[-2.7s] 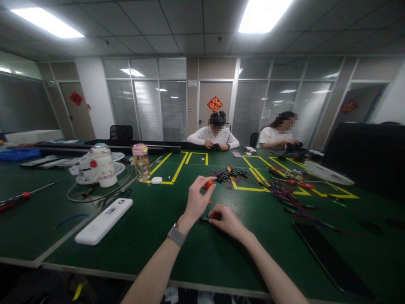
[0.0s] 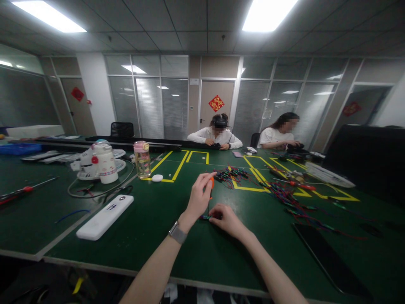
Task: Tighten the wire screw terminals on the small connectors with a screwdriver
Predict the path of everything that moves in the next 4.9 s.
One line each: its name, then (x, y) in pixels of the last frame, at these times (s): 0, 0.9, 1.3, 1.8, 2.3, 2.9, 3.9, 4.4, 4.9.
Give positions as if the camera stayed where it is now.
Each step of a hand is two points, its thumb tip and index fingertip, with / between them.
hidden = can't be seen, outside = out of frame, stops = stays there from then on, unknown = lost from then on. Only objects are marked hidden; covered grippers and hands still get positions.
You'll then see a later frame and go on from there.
left hand: (212, 181)/(217, 173) (216, 184)/(218, 180) stops

